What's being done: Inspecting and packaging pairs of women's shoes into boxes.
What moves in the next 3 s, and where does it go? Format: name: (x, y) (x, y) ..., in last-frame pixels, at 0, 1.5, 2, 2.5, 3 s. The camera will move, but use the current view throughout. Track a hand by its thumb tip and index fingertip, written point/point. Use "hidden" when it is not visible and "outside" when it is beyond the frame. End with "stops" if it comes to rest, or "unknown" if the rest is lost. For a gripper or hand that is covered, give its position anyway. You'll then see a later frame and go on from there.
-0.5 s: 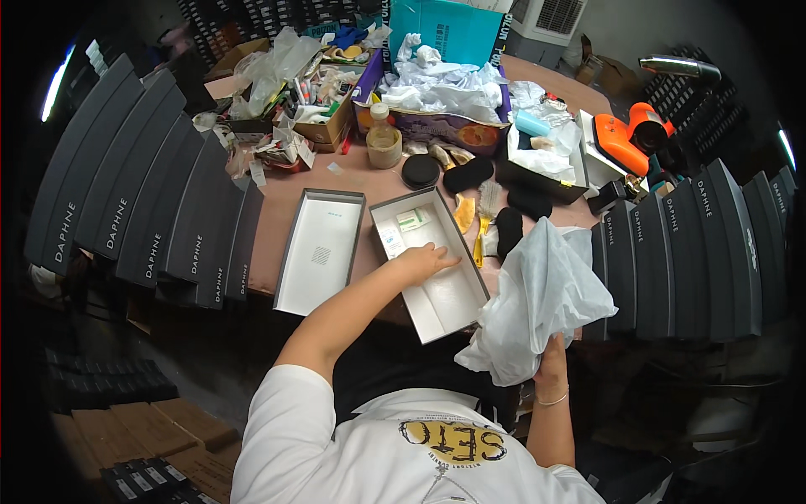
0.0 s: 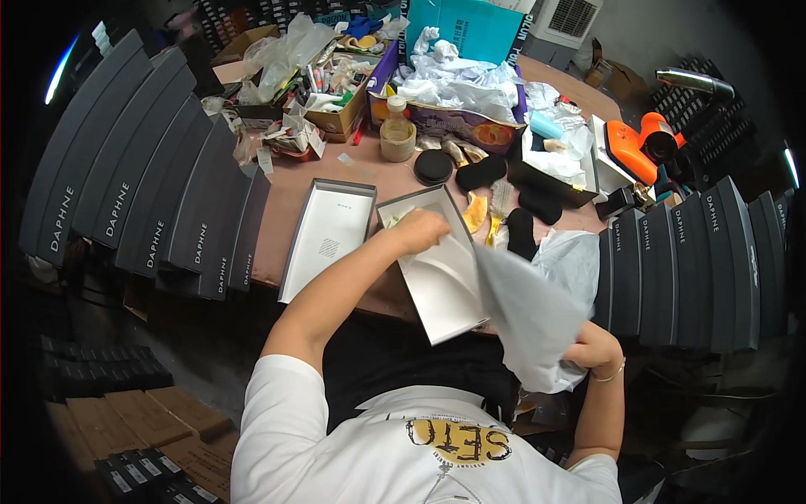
shoe in white dust bag: (535, 315) (417, 283) (415, 269) stops
shoe in white dust bag: (569, 265) (569, 265) (614, 282) (554, 314) (495, 323)
left hand: (437, 244)/(440, 233) (421, 340)/(404, 314) (514, 254)/(511, 253) (509, 320)/(514, 269) (478, 318)/(480, 219)
right hand: (549, 352)/(535, 333) (556, 346)/(588, 309) (627, 262)/(627, 248) (486, 421)/(474, 408) (549, 366)/(558, 315)

